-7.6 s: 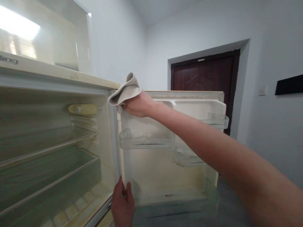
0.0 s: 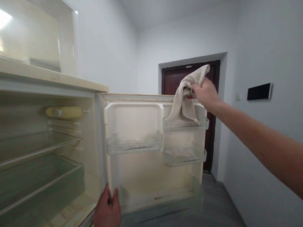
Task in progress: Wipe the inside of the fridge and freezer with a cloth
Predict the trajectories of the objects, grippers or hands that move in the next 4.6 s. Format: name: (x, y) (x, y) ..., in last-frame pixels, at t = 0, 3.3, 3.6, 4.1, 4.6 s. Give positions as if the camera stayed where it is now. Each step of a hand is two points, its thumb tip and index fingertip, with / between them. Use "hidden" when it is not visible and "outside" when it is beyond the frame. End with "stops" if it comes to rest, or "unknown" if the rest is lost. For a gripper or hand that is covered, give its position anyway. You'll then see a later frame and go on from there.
off-white cleaning cloth: (187, 93) (225, 74) (213, 111) hidden hidden
right hand: (190, 85)/(190, 83) (229, 76)/(224, 70) (204, 102)/(195, 102) unknown

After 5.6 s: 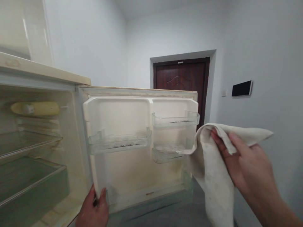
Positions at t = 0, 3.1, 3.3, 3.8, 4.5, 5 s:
off-white cleaning cloth: (219, 161) hidden (174, 141) (192, 141) (172, 146) (202, 133)

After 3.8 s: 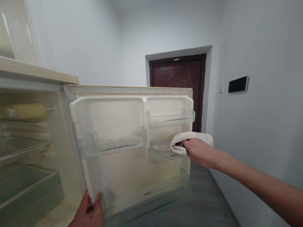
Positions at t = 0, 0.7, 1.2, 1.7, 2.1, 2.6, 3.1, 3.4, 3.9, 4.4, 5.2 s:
off-white cleaning cloth: (189, 139) (170, 145) (199, 131) (176, 146) (166, 142) (166, 168) (166, 193) (134, 154) (104, 167) (118, 160) (137, 151)
right hand: (186, 148)/(181, 147) (167, 145)/(167, 145) (176, 133)/(177, 134) (150, 131)/(142, 130) (173, 144)/(167, 141) (166, 217)/(163, 197) (159, 197)/(161, 190) (135, 155)/(134, 146) (111, 167)/(103, 165) unknown

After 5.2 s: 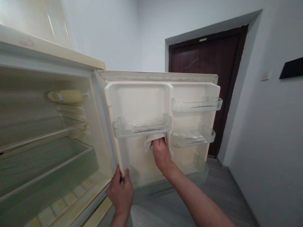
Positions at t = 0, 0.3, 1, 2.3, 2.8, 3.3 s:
off-white cleaning cloth: (156, 140) (162, 154) (132, 158) (146, 162) (173, 160) (172, 162)
right hand: (156, 143)/(150, 137) (164, 158)/(156, 155) (132, 153)/(125, 151) (152, 147)/(149, 144) (180, 141)/(176, 136) (174, 149)/(169, 147)

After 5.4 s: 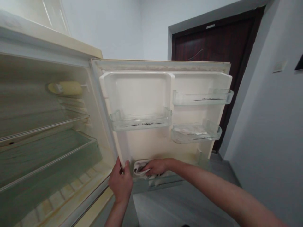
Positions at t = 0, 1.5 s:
off-white cleaning cloth: (143, 169) (179, 162)
right hand: (146, 177)/(140, 177) (178, 157)/(176, 160)

